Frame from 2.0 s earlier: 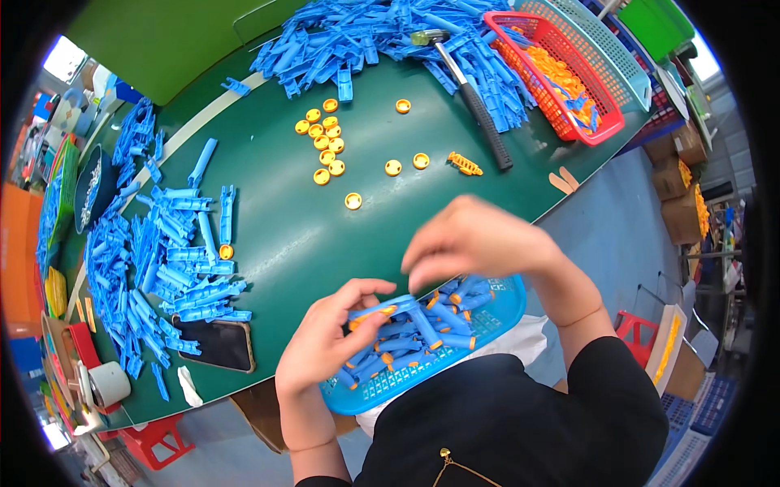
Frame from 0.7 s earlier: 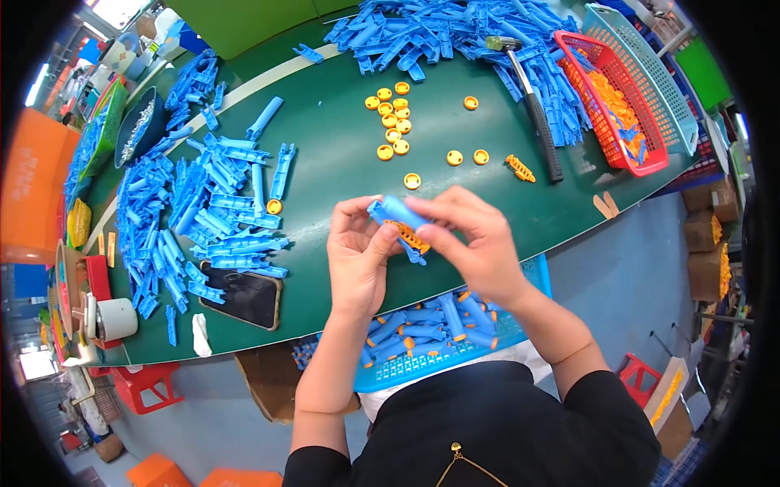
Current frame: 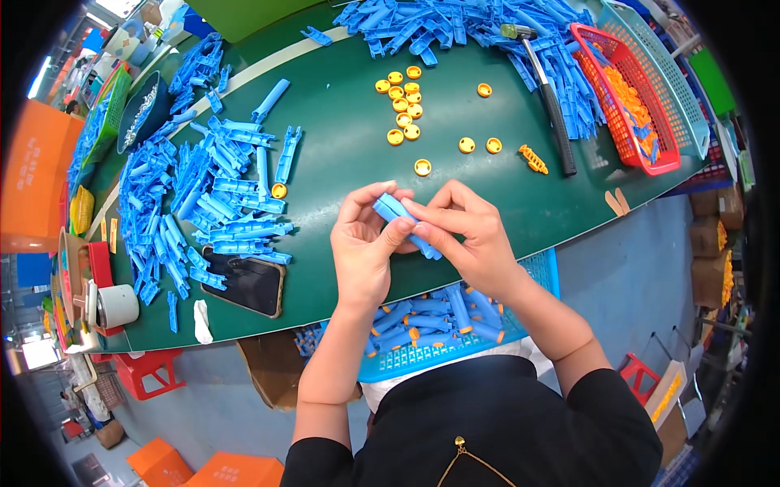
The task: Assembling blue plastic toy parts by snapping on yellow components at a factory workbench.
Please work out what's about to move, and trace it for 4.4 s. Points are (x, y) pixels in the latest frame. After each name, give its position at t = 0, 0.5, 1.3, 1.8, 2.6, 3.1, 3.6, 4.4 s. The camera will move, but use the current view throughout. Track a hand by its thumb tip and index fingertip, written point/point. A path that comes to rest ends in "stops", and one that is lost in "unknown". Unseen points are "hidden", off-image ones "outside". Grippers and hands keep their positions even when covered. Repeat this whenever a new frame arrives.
blue plastic half-shell: (403, 229) (416, 227) (410, 232) (409, 238) (405, 226) (418, 227) (417, 229) (442, 307)
blue plastic cover shell: (408, 220) (416, 221) (410, 227) (410, 232) (406, 221) (418, 222) (428, 253) (445, 307)
round yellow cap: (422, 167) (422, 167) (422, 167) (422, 167) (421, 174) (428, 199) (417, 222) (436, 287)
left hand: (411, 219)/(386, 192) (418, 236)/(388, 202) (425, 246)/(383, 225) (415, 246)/(385, 218) (423, 230)/(410, 214) (426, 232)/(415, 214) (418, 238)/(424, 212) (316, 171)/(287, 144)
right hand: (418, 236)/(406, 202) (426, 241)/(428, 215) (435, 243)/(440, 205) (426, 255)/(432, 222) (426, 178)/(419, 168) (435, 206)/(432, 182) (428, 240)/(424, 214) (451, 287)/(444, 265)

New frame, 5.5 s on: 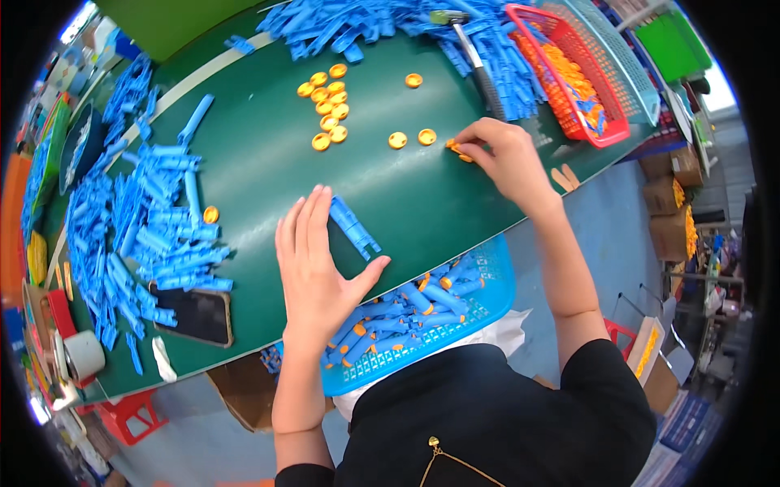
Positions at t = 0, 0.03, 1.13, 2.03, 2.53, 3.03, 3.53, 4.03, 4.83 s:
blue plastic half-shell: (353, 228) (356, 226) (366, 260) (372, 275) (359, 231) (337, 214) (342, 222) stops
yellow ribbed insert: (461, 150) (462, 152) (364, 262) (361, 282) (357, 245) (343, 219) (352, 225) (349, 225) hidden
blue plastic cover shell: (352, 51) (352, 51) (352, 51) (352, 51) (358, 51) (405, 184) (381, 194) (348, 209) (349, 221)
left hand: (375, 258)/(330, 195) (375, 259)/(330, 193) (386, 296)/(356, 226) (372, 281)/(351, 258) (362, 233)/(384, 213) (314, 207)/(332, 182) (326, 215)/(321, 186) (335, 217)/(321, 181) (340, 221)/(322, 184)
right hand: (465, 147)/(462, 140) (467, 147)/(463, 141) (378, 247)/(379, 241) (383, 288)/(376, 269) (361, 60)/(364, 54) (403, 146)/(394, 149) (396, 221)/(384, 188) (372, 236)/(356, 203) (369, 241)/(348, 212)

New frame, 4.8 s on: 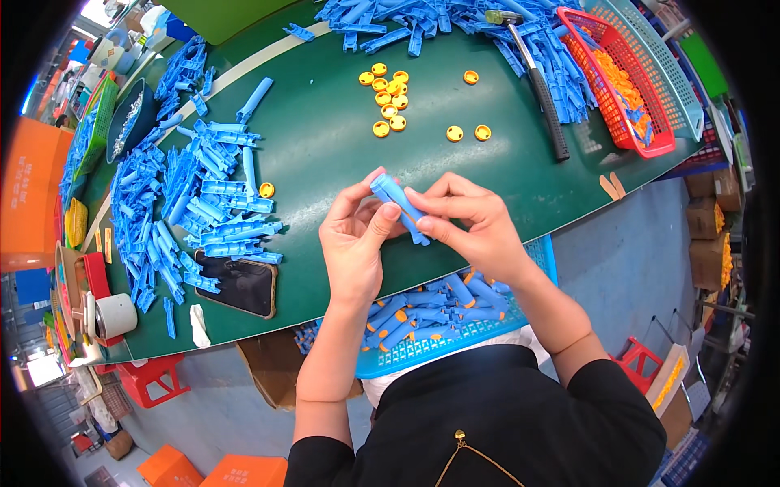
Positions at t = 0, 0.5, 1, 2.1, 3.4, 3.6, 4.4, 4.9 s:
blue plastic half-shell: (397, 212) (398, 222) (393, 219) (421, 255) (427, 235) hidden hidden hidden
blue plastic cover shell: (403, 206) (398, 215) (394, 213) (417, 252) hidden hidden hidden hidden
round yellow cap: (455, 134) (455, 134) (455, 134) (455, 134) (429, 228) (435, 230) hidden hidden
left hand: (395, 206)/(379, 169) (392, 224)/(368, 198) (400, 229)/(363, 206) (429, 245)/(419, 251) (422, 235)/(441, 211) (433, 224)/(442, 228) (441, 330)/(443, 320) (441, 333)/(430, 308)
right hand: (421, 227)/(403, 197) (410, 238)/(419, 212) (419, 233)/(425, 202) (445, 218)/(428, 218) (439, 243)/(427, 218) (440, 240)/(434, 218) (626, 95)/(627, 93) (597, 35)/(598, 35)

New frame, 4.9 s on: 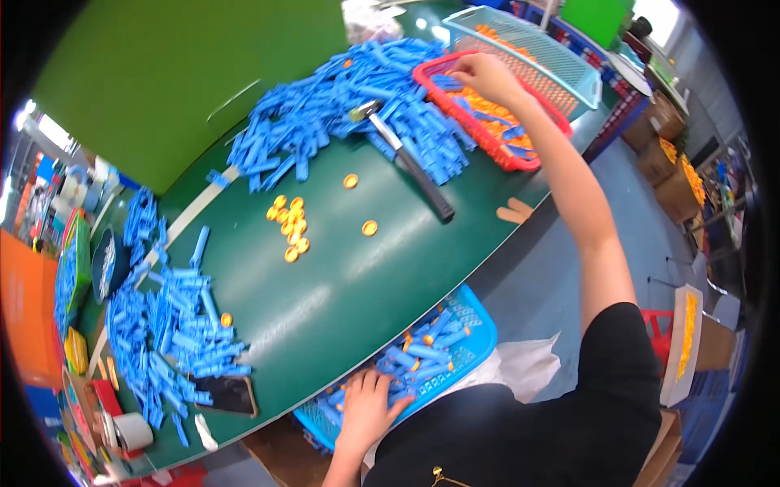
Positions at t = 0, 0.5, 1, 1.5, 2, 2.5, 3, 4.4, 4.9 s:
handful of yellow ribbed inserts: hidden hidden hidden hidden hidden (512, 58) (320, 132) (272, 241) (272, 241)
blue plastic half-shell: (210, 307) (210, 307) (210, 307) (210, 307) (210, 307) (210, 307) (210, 307) (300, 341) (301, 332)
left hand: (406, 399)/(389, 381) (397, 399)/(372, 375) (398, 397)/(371, 373) (398, 388)/(372, 361) (395, 384)/(367, 361) (403, 396)/(378, 372) (408, 392)/(390, 374) (321, 359)/(277, 331) (314, 351)/(289, 321)
right hand: (457, 72)/(460, 71) (519, 76)/(520, 91) (496, 78)/(502, 76) (481, 58)/(479, 60) (471, 63)/(466, 54) (514, 71)/(506, 59) (319, 158)/(293, 135) (333, 305)/(319, 290) (330, 297)/(324, 292)

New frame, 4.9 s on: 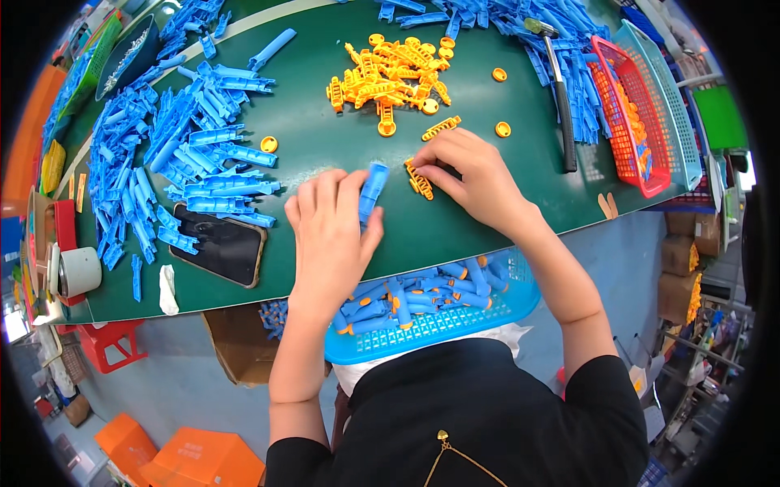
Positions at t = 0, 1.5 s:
blue plastic half-shell: (370, 195) (367, 215)
yellow ribbed insert: (418, 179) (366, 208)
left hand: (372, 224)/(365, 175) (380, 234)/(349, 162)
right hand: (427, 172)/(425, 163) (369, 193)/(366, 184)

